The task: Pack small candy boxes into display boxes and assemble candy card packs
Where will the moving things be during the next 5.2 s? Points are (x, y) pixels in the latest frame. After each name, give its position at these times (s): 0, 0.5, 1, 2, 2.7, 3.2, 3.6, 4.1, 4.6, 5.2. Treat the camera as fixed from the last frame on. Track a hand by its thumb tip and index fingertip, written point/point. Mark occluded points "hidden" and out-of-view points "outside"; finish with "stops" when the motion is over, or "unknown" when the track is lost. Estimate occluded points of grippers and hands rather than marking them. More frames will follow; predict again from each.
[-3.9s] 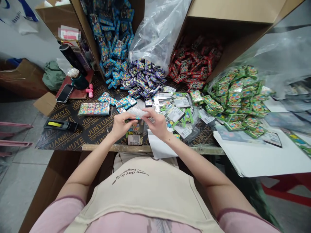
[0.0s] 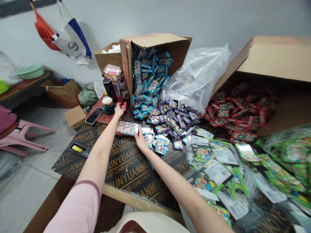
filled candy card pack: (127, 127) (122, 128) (121, 131) stops
stack of candy card packs: (127, 131) (121, 131) (120, 135) stops
clear sleeve with green printed card: hidden hidden (212, 181) (247, 163) (164, 174) (171, 202) (169, 213) (162, 202) (157, 190) (171, 178)
left hand: (125, 108)/(122, 105) (111, 129)/(108, 129) unknown
right hand: (134, 132)/(139, 125) (131, 129)/(134, 123) (202, 177)/(203, 171) (269, 168)/(282, 177) (170, 209)/(168, 186) (185, 204)/(191, 190) (175, 208)/(172, 189) (176, 191)/(180, 161) (167, 206)/(160, 177) (179, 185)/(175, 170)

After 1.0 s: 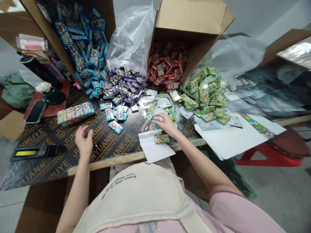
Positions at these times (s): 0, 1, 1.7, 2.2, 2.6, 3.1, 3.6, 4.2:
clear sleeve with green printed card: (156, 120) (172, 100) (116, 127) (125, 142) (125, 149) (120, 146) (115, 141) (126, 129)
right hand: (151, 121)/(152, 117) (180, 98)/(186, 100) (128, 147)/(128, 137) (130, 136)/(133, 126) (130, 144)/(125, 134) (127, 133)/(128, 114) (122, 146)/(117, 132) (130, 130)/(129, 123)

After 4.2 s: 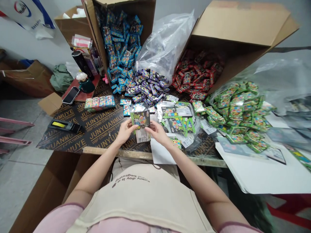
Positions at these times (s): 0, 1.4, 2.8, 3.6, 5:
clear sleeve with green printed card: (141, 126) (142, 137) (112, 132) (120, 133) (118, 135)
blue candy packets: hidden (136, 121) (132, 133) (139, 135) hidden
left hand: (140, 127)/(139, 122) (141, 130)/(142, 131) (134, 126)/(133, 126) (128, 142)/(128, 120) (134, 120)/(133, 116)
right hand: (145, 127)/(145, 121) (150, 130)/(148, 128) (135, 141)/(135, 125) (138, 143)/(137, 126) (155, 119)/(147, 114)

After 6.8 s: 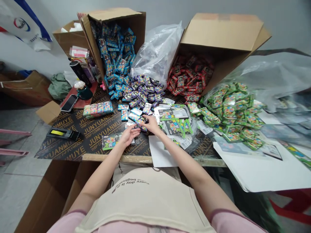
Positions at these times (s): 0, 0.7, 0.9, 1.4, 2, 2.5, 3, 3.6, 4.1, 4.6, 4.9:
clear sleeve with green printed card: (117, 141) (115, 141) (116, 141) (121, 141) (126, 140) (125, 143) (124, 140) (120, 141) stops
purple candy packets: (142, 124) (137, 133) (139, 135) (138, 141) hidden hidden hidden hidden hidden hidden hidden
red candy packets: hidden hidden hidden hidden hidden (181, 87) (176, 93) (167, 110) (155, 119) (145, 138) (144, 138)
left hand: (135, 124)/(137, 125) (139, 131)/(134, 130) (135, 136)/(133, 131) (128, 149)/(128, 128) (133, 145)/(132, 128) (135, 146)/(135, 132) (136, 147)/(133, 130) (131, 147)/(129, 139) (137, 145)/(135, 131) (144, 133)/(140, 136) (142, 130)/(141, 136)
right hand: (140, 122)/(143, 116) (138, 141)/(138, 122) (140, 142)/(138, 125) (138, 148)/(134, 130) (145, 127)/(145, 116) (177, 95)/(179, 87) (180, 91)/(179, 90) (165, 107)/(172, 97) (158, 112)/(153, 115) (148, 139)/(145, 125) (143, 146)/(141, 126)

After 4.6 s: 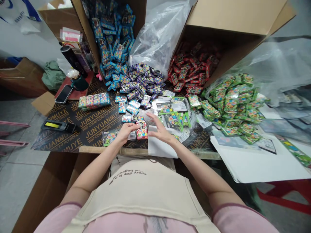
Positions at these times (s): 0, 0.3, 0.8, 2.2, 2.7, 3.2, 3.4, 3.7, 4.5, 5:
clear sleeve with green printed card: (118, 137) (118, 137) (118, 136) (125, 135) (124, 134) (123, 135) (120, 135) (119, 136) (124, 136) (131, 132)
green candy packets: hidden hidden hidden hidden (204, 101) (197, 94) (166, 116) (143, 128) (139, 136) hidden
left hand: (142, 126)/(137, 129) (139, 123)/(138, 129) (142, 131)/(139, 128) (128, 142)/(129, 124) (132, 139)/(129, 119) (134, 138)/(132, 124) (142, 128)/(141, 123) (143, 126)/(140, 131) (128, 143)/(128, 123) (133, 122)/(130, 120)
right hand: (145, 133)/(143, 118) (140, 139)/(139, 119) (139, 138)/(137, 120) (138, 144)/(135, 124) (157, 120)/(156, 108) (192, 97)/(189, 91) (164, 110)/(158, 105) (141, 137)/(140, 117) (139, 147)/(134, 128) (133, 127)/(128, 107)

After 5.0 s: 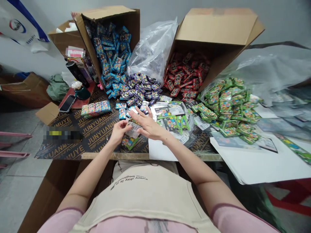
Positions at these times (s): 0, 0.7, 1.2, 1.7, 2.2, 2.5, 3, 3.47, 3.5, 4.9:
clear sleeve with green printed card: (131, 136) (134, 138) (135, 137) (136, 137) (139, 137) (139, 138) (140, 139) (135, 135) (136, 135) (136, 132)
white backing sheet: (161, 149) (161, 149) (161, 149) (161, 149) (161, 149) (161, 149) (161, 149) (161, 149) (161, 149) (165, 132)
left hand: (133, 126)/(130, 125) (128, 122)/(130, 124) (130, 123)/(130, 118) (136, 125)/(133, 123) (138, 125)/(133, 125) (135, 128)/(135, 129) (138, 131)/(139, 131) (132, 122)/(134, 118) (133, 122)/(134, 118) (162, 128)/(161, 131)
right hand: (133, 130)/(128, 112) (144, 121)/(147, 116) (145, 121)/(144, 117) (142, 124)/(142, 123) (140, 124)/(143, 124) (142, 126)/(143, 126) (143, 134)/(141, 130) (167, 135)/(170, 134) (168, 135)/(170, 135) (171, 129)/(170, 131)

